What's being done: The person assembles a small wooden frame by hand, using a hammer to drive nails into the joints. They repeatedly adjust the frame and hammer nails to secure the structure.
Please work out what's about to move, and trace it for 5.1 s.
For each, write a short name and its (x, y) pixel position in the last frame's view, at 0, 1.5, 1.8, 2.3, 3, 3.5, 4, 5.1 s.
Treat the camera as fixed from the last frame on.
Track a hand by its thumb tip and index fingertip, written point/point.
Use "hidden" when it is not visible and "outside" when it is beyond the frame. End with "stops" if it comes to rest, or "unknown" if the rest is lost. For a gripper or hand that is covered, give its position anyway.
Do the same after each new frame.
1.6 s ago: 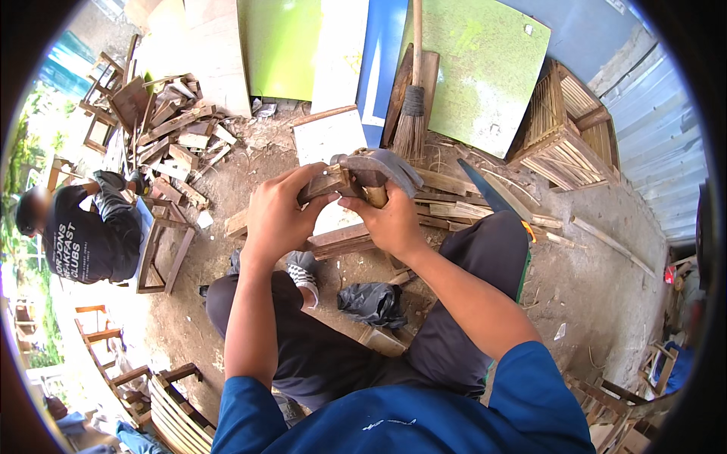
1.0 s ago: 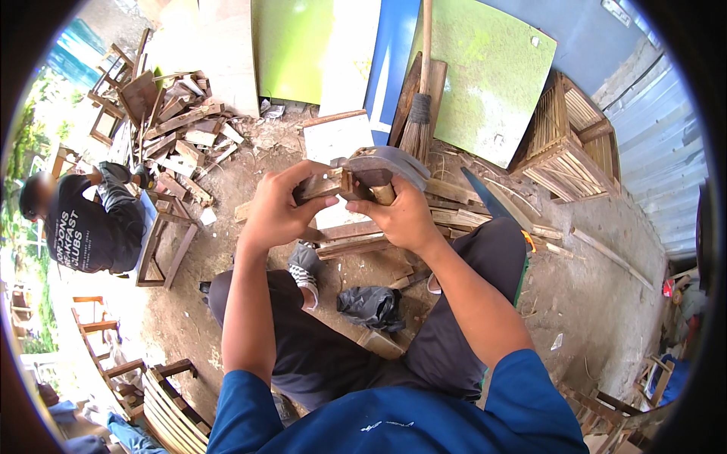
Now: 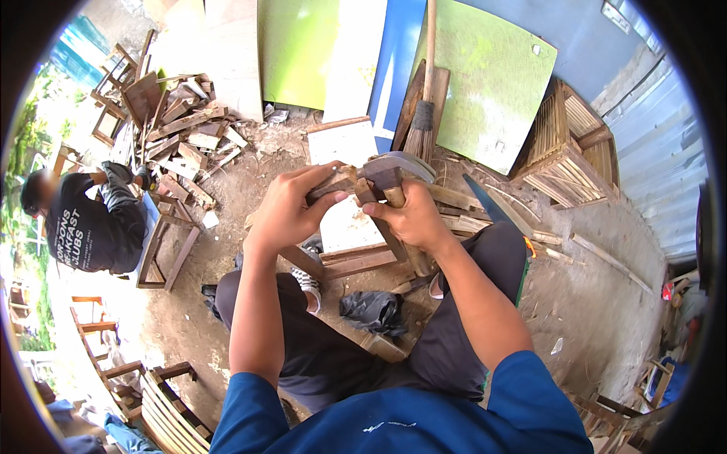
wooden frame: (338, 216) (332, 202) (332, 200) (335, 209) (458, 276) (445, 268) (443, 257) (432, 267)
claw hammer: (400, 195) (389, 192) (392, 191) (424, 182) (545, 262) (487, 337) (481, 329) (474, 332)
left hand: (344, 196)/(338, 167) (332, 189)/(338, 161) (336, 186)/(325, 166) (355, 191)/(331, 187) (463, 272)/(465, 263) (464, 297)/(462, 274) (453, 306)/(460, 277) (440, 287)/(426, 308)
right hand: (362, 211)/(365, 183) (355, 198)/(359, 176) (358, 195)/(364, 174) (394, 176)/(392, 165) (546, 240)/(540, 239) (487, 329)/(478, 332) (489, 316)/(471, 327) (471, 335)/(473, 337)

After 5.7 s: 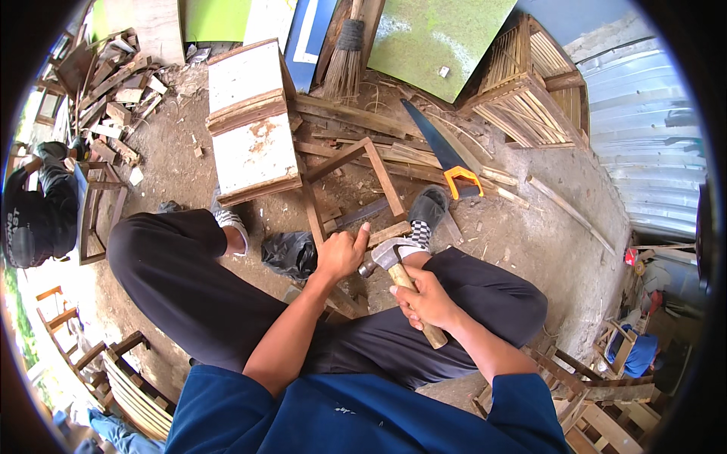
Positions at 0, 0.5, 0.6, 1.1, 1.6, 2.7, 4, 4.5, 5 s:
wooden frame: (352, 195) (369, 223) (372, 219) (341, 193) (231, 125) (210, 129) (217, 125) (215, 128) (211, 124)
claw hammer: (406, 284) (417, 253) (422, 250) (411, 224) (374, 210) (361, 227) stops
left hand: (367, 226)/(354, 252) (357, 214)/(356, 254) (358, 211)/(356, 248) (344, 199)/(323, 217) (212, 137)/(195, 127) (228, 118)/(230, 77) (240, 106)/(243, 75) (243, 100)/(240, 77) (142, 84)/(144, 72)
right hand: (392, 292)/(390, 286) (403, 261)/(407, 238) (409, 256)/(412, 231) (403, 228)/(407, 222) (369, 223)/(375, 213) (263, 137)/(264, 109) (264, 119)/(267, 101) (262, 117)/(270, 96) (247, 97)/(248, 68)

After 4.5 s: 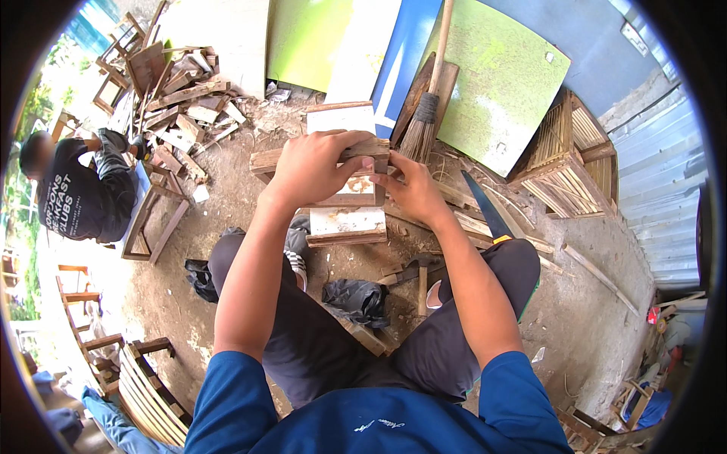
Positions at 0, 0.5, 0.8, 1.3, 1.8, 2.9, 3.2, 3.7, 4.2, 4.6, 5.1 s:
left hand: (367, 161)/(362, 138) (280, 118)/(277, 105) (250, 140)/(284, 146) (264, 145)/(284, 170) (265, 143)/(283, 170) (263, 139)/(277, 169) (260, 139)/(279, 163) (274, 148)/(275, 158) (284, 165)/(286, 176) (300, 171)/(306, 184) (304, 170)/(310, 179)
right hand: (371, 176)/(375, 158) (369, 158)/(369, 133) (374, 180)/(374, 143) (376, 201)/(378, 185) (382, 202)/(379, 173) (377, 201)/(376, 184) (377, 200)/(377, 182) (379, 200)/(374, 206) (386, 189)/(377, 207) (381, 194)/(379, 213) (377, 200)/(377, 216)

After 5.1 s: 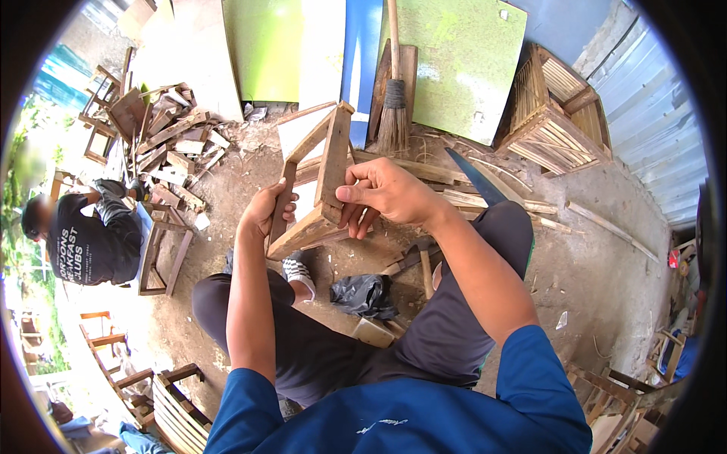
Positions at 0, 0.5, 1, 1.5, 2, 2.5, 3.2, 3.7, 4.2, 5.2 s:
wooden frame: (312, 182) (303, 162) (295, 158) (301, 158) (309, 174) (301, 184) (304, 189) (304, 191) (299, 188) (294, 179)
left hand: (283, 179)/(291, 186) (253, 160)/(258, 162) (242, 157)/(240, 146) (249, 156)/(243, 137) (285, 156)/(255, 121) (330, 168)/(331, 143) (327, 182)/(325, 155) (325, 186)/(330, 160) (329, 181)/(334, 154) (332, 178)/(335, 150)
right hand: (335, 191)/(344, 207) (349, 189)/(354, 191) (358, 200)/(361, 175) (361, 197)/(359, 173) (351, 205)/(351, 181) (351, 210)/(345, 181) (350, 212)/(350, 187) (351, 215)/(356, 195) (385, 286)/(386, 286) (366, 295)/(369, 300)

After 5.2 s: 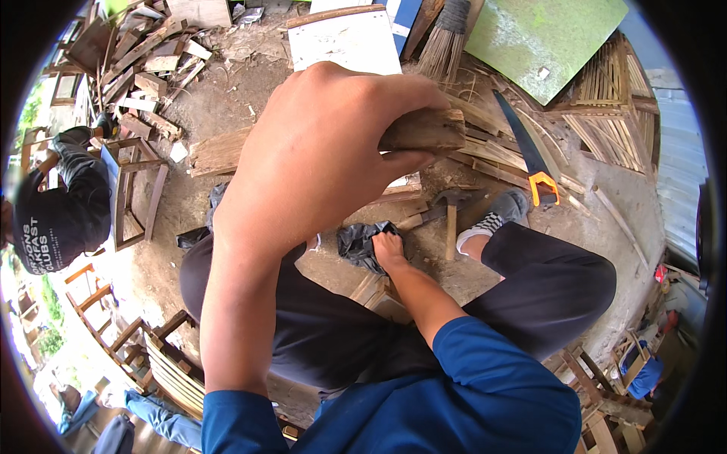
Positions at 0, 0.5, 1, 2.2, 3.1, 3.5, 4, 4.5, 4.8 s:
wooden frame: (335, 142) (329, 153) (334, 148) (330, 142) (332, 157) (328, 151) (329, 157) (342, 164) (345, 157)
small metal nail: hidden hidden (496, 155) (433, 96) (432, 113) (426, 99) (429, 101) (424, 106) (420, 114)
left hand: (411, 153)/(427, 103) (413, 150)/(423, 107) (405, 139)/(411, 90) (405, 137)/(403, 91) (404, 149)/(404, 107) (414, 140)/(418, 86) (420, 115)/(400, 101) (421, 113)/(407, 106) (410, 123)/(395, 117)
right hand: (374, 239)/(377, 243) (388, 232)/(387, 226) (505, 160)/(506, 148) (441, 92)/(448, 83) (446, 122)/(451, 109) (450, 110)/(447, 100) (521, 114)/(477, 71) (458, 207)/(458, 205) (438, 222)/(449, 217)

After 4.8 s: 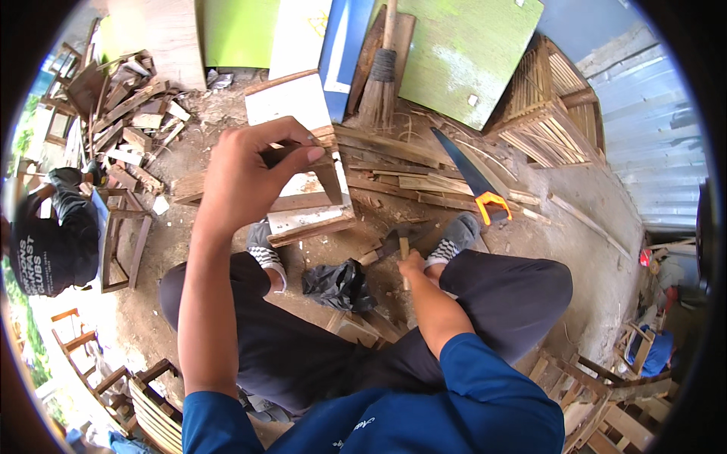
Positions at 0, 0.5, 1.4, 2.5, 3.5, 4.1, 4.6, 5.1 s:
claw hammer: (404, 250) (408, 240) (298, 164) (269, 131) (270, 149) (308, 117) (304, 131) (343, 120)
left hand: (314, 153)/(305, 150) (320, 161)/(310, 148) (332, 186)/(319, 158) (325, 177)/(321, 148) (325, 178)/(318, 153) (325, 177)/(318, 152) (323, 179)/(317, 153) (327, 183)/(322, 157)
right hand: (398, 259)/(408, 254) (406, 224)/(406, 238) (382, 147)/(402, 131) (361, 122)/(386, 129) (358, 139)/(376, 128) (355, 119)/(380, 108) (358, 133)/(378, 131) (379, 117)/(376, 97)

